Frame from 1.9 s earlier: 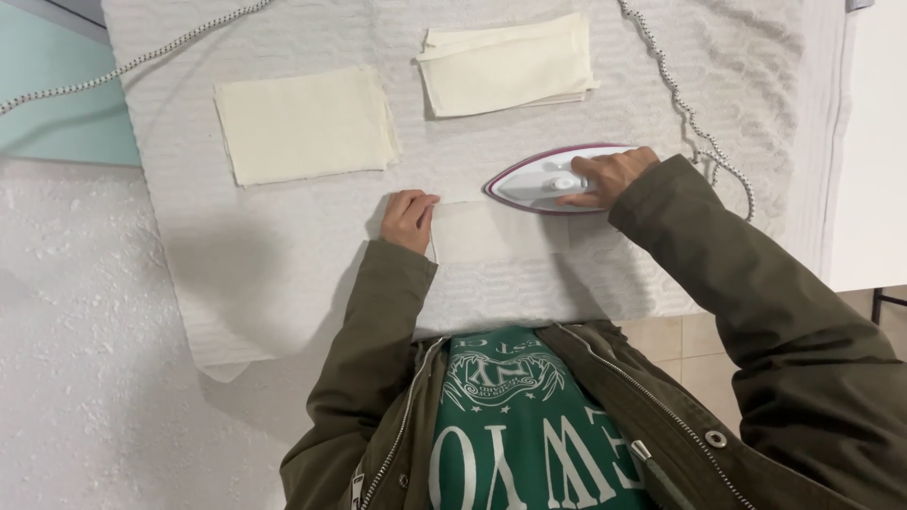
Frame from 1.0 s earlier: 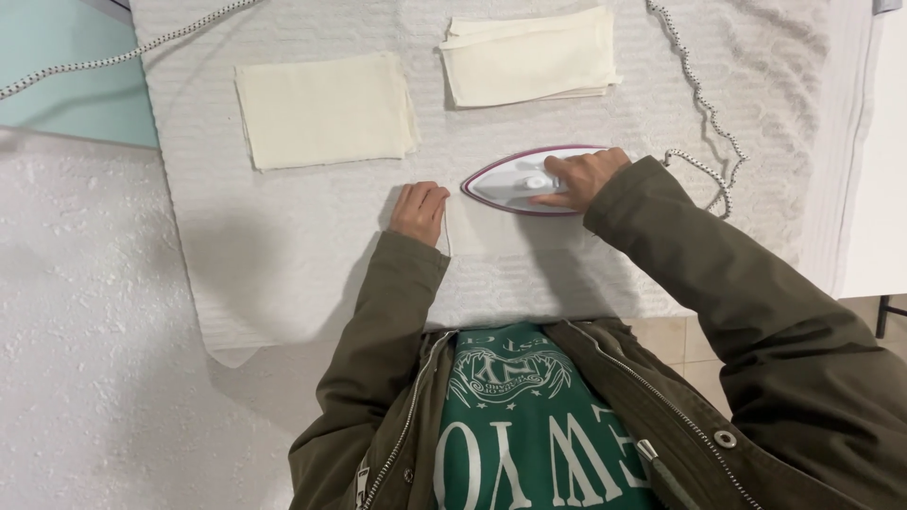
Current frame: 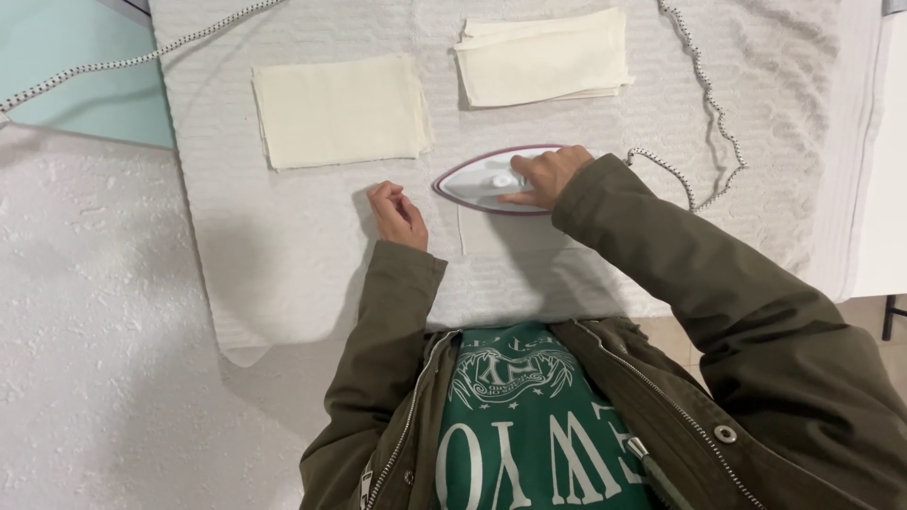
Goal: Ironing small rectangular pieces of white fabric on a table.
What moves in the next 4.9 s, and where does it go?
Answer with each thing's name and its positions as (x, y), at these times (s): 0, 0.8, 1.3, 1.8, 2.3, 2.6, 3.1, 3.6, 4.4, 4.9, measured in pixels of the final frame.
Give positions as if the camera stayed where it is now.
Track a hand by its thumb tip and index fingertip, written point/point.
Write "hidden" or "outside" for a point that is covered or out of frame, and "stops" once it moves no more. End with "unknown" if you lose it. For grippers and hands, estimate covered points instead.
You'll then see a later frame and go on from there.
white and magenta iron: (512, 180) (543, 185) (623, 193) (678, 196) (585, 225) (581, 216) (558, 209) (559, 207) (637, 203) (683, 219)
left hand: (405, 202)/(399, 188) (441, 205)/(437, 177) (485, 228)/(470, 184) (462, 197)/(450, 181) (449, 195)/(436, 194) (461, 194)/(449, 197) (468, 188)/(463, 180) (459, 189)/(458, 178) (524, 231)/(518, 183) (518, 229)/(512, 180)
right hand: (502, 202)/(524, 176) (527, 203)/(551, 178) (603, 207)/(630, 186) (663, 204)/(691, 196) (569, 237)/(588, 234) (559, 220)/(578, 224) (527, 220)/(547, 220) (524, 219)/(545, 216) (602, 213)/(615, 224) (649, 226)/(670, 233)

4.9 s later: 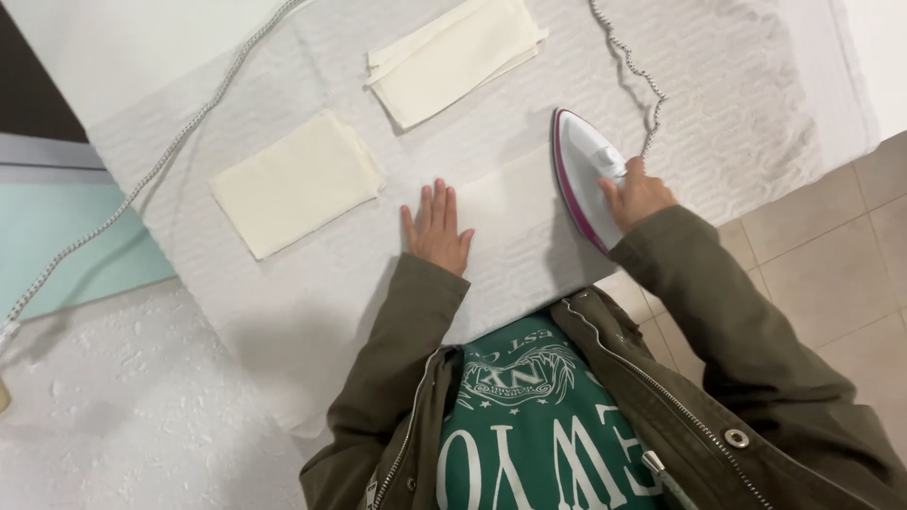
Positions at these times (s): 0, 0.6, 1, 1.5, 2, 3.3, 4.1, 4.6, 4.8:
white and magenta iron: (592, 177) (701, 80) (714, 102) (714, 102) (714, 102) (714, 102) (714, 102) (719, 106) (671, 134)
small white fabric rectangle: (503, 200) (502, 196) (513, 205) (578, 167) (509, 204) (507, 217) stops
left hand: (474, 229)/(448, 186) (522, 159)/(519, 151) (531, 173)/(526, 153) (521, 211)/(502, 170) (473, 228)/(452, 218) (523, 193)/(545, 168) stops
right hand: (602, 179)/(629, 176) (648, 116)/(661, 75) (525, 217)/(526, 181) (543, 143)/(533, 128) (547, 172)/(542, 147) (575, 167)/(570, 162) (576, 171)/(569, 165) (722, 96)/(768, 74) (679, 135)/(715, 108)

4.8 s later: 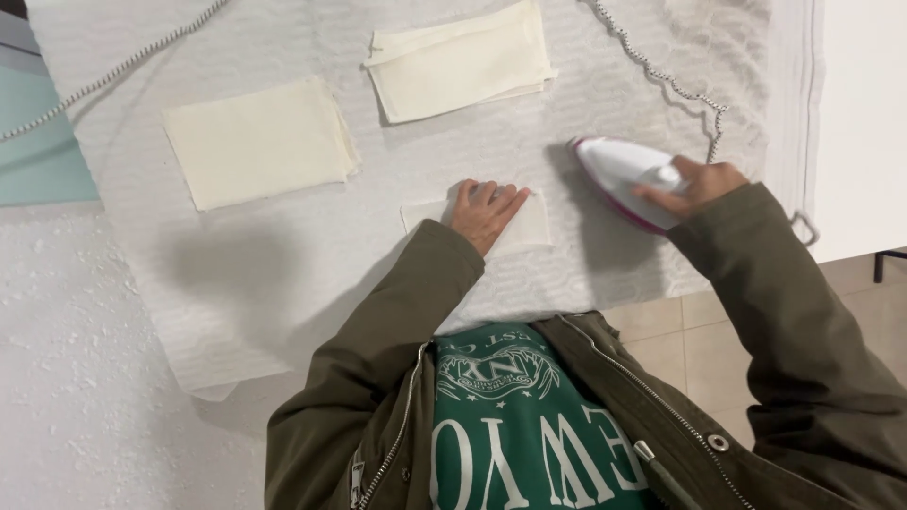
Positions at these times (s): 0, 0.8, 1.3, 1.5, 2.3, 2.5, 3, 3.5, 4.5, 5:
white and magenta iron: (645, 184) (589, 195) (562, 189) (543, 192) (503, 191) (502, 191) (488, 174) (479, 192) (441, 205) (446, 203)
left hand: (497, 213)/(524, 189) (468, 222)/(493, 197) (433, 225)/(453, 202) (433, 227)/(451, 204) (408, 216)/(414, 209) (411, 215)/(411, 208) (395, 228)/(404, 210) (397, 225)/(406, 210) (359, 227)/(360, 215) (381, 227)/(366, 198)
right hand: (641, 191)/(672, 176) (589, 215)/(614, 191) (565, 211)/(586, 186) (545, 215)/(563, 185) (518, 207)/(538, 179) (515, 206)/(536, 177) (497, 188)/(522, 160) (494, 207)/(514, 179) (444, 219)/(466, 193) (448, 212)/(480, 190)

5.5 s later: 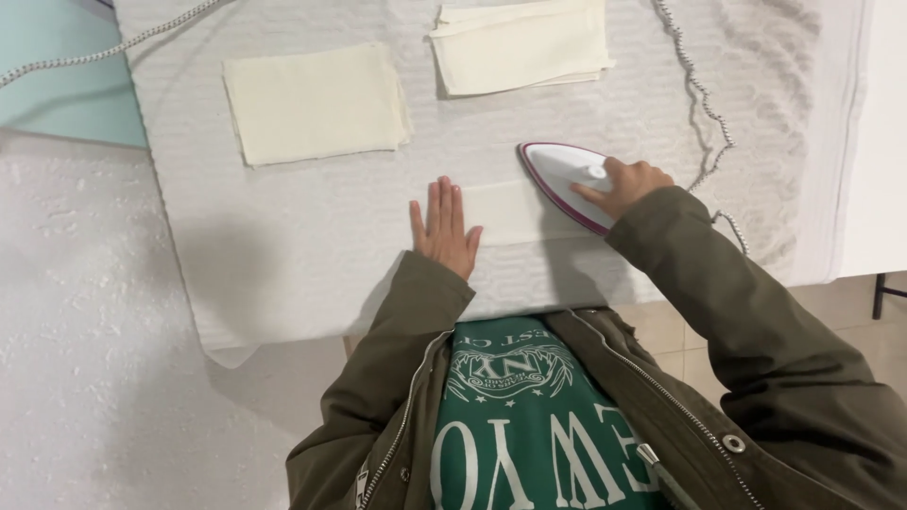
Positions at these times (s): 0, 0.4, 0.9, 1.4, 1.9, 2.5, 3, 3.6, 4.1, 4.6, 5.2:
white and magenta iron: (581, 187) (669, 199) (601, 206) (616, 215) (566, 224) (532, 218) (517, 201) (566, 220) (614, 211) (658, 204) (558, 221)
left hand: (480, 227)/(454, 186) (513, 225)/(487, 180) (544, 222)/(538, 179) (541, 222)/(537, 178) (520, 225)/(506, 182) (488, 226)/(472, 185) (466, 221)/(450, 180) (519, 225)/(514, 180) (527, 223)/(514, 179) (483, 201)/(464, 158) (476, 198)/(471, 192)
right hand: (571, 188)/(608, 184) (662, 213)/(686, 205) (613, 205)/(626, 213) (626, 213)/(639, 217) (577, 226)/(591, 228) (536, 220)/(556, 220) (521, 210)/(541, 212) (574, 222)/(586, 229) (621, 210)/(640, 215) (674, 200)/(693, 204) (572, 226)/(584, 224)

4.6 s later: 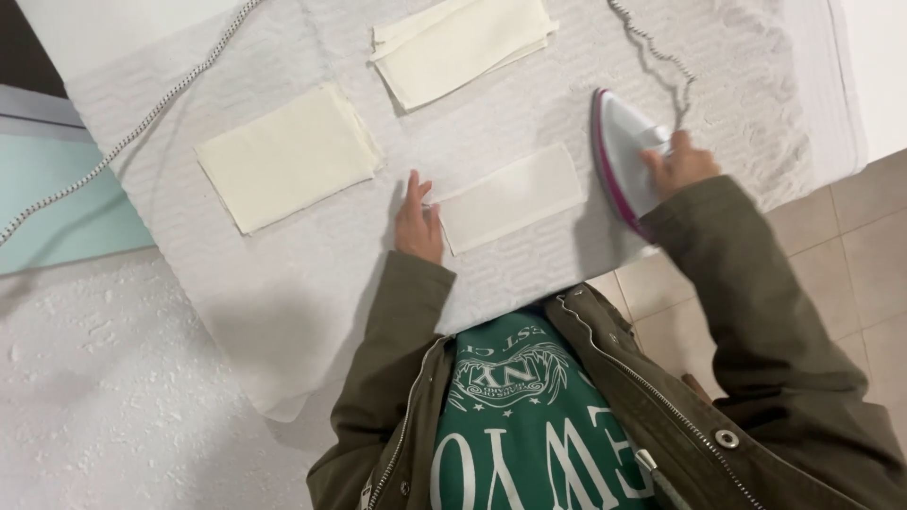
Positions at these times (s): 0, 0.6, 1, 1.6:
white and magenta iron: (632, 159) (522, 208) (480, 206) (475, 210)
left hand: (439, 208)/(407, 173) (432, 207)/(424, 203) (427, 200)/(423, 190) (410, 201)/(415, 187)
right hand: (646, 151)/(672, 149) (535, 211)/(551, 203) (484, 212)/(505, 203) (479, 218)/(501, 206)

